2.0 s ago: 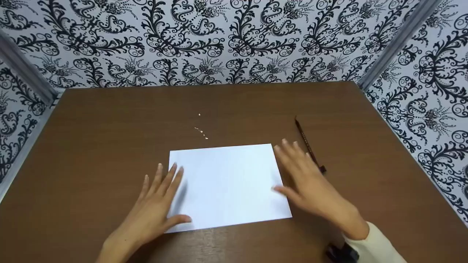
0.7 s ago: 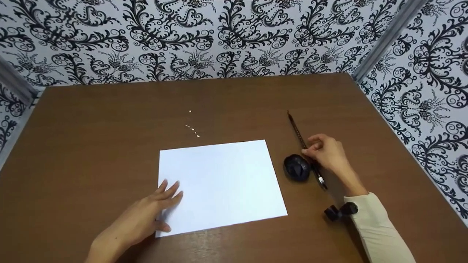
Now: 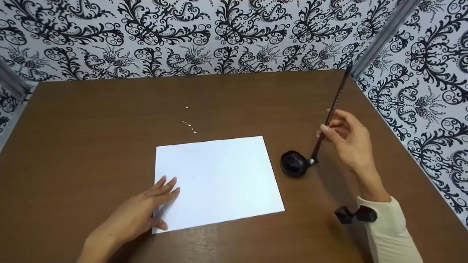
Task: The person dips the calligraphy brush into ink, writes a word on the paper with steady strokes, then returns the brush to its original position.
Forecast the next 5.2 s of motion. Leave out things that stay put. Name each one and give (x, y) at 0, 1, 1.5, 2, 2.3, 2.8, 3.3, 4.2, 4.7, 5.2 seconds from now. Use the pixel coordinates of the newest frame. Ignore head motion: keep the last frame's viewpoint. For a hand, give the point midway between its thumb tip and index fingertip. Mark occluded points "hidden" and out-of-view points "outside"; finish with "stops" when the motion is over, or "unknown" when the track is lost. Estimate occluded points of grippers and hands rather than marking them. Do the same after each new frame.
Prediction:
dark calligraphy brush: (331, 115) (314, 119) (299, 105) (239, 98) (205, 106) (189, 115) (189, 117) (181, 122) (177, 128) (173, 132)
right hand: (327, 122) (309, 133) (290, 120) (233, 114) (203, 121) (187, 128) (186, 130) (180, 135) (178, 140) (174, 145)

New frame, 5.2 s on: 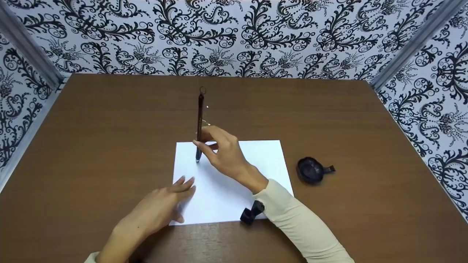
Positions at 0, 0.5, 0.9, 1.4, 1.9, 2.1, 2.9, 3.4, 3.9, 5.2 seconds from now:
dark calligraphy brush: (200, 128) (200, 127) (210, 120) (211, 120) (210, 120) (210, 119) (207, 121) (206, 123) (204, 125) (210, 118)
right hand: (197, 141) (197, 140) (205, 131) (207, 131) (207, 131) (207, 131) (206, 133) (205, 136) (205, 137) (210, 130)

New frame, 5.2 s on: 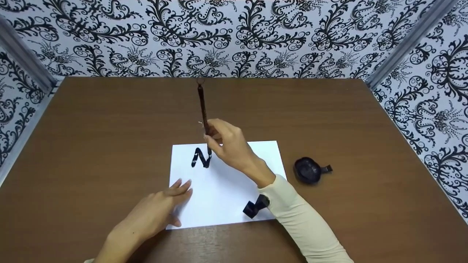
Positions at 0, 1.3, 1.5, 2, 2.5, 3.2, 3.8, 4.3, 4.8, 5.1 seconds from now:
dark calligraphy brush: (205, 121) (217, 113) (224, 109) (235, 114) (232, 115) (231, 116) (229, 117) (228, 118) (227, 122) (225, 124)
right hand: (206, 133) (215, 124) (221, 121) (228, 124) (227, 125) (225, 128) (225, 128) (226, 131) (227, 135) (226, 137)

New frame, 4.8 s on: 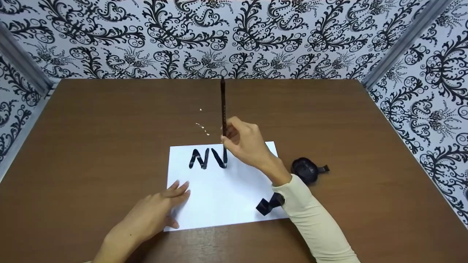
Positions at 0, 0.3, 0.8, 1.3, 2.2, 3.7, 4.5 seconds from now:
dark calligraphy brush: (224, 123) (223, 125) (226, 121) (230, 117) (235, 113) (251, 114) (248, 115)
right hand: (225, 136) (224, 138) (226, 133) (229, 128) (233, 123) (245, 125) (243, 127)

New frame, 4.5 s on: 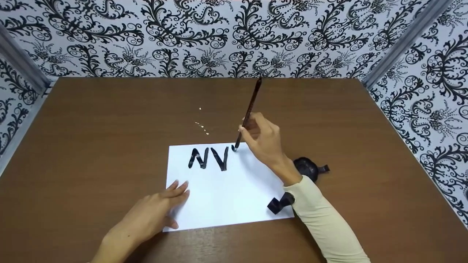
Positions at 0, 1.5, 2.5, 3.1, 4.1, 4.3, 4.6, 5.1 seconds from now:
dark calligraphy brush: (248, 115) (241, 122) (254, 112) (259, 108) (254, 114) (252, 115) (250, 117) (246, 122)
right hand: (243, 126) (240, 135) (250, 125) (254, 120) (251, 125) (250, 127) (249, 130) (246, 135)

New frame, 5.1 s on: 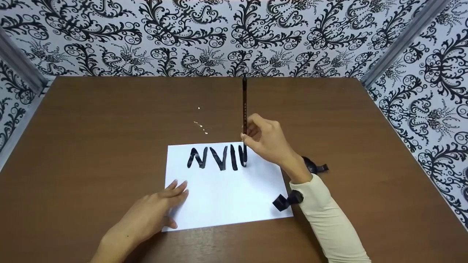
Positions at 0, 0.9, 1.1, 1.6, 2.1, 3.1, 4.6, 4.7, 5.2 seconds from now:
dark calligraphy brush: (245, 121) (255, 112) (254, 112) (253, 113) (252, 114) (246, 119) (257, 114) (264, 110) (276, 112)
right hand: (245, 134) (250, 123) (250, 124) (250, 124) (250, 126) (248, 133) (254, 127) (259, 124) (269, 122)

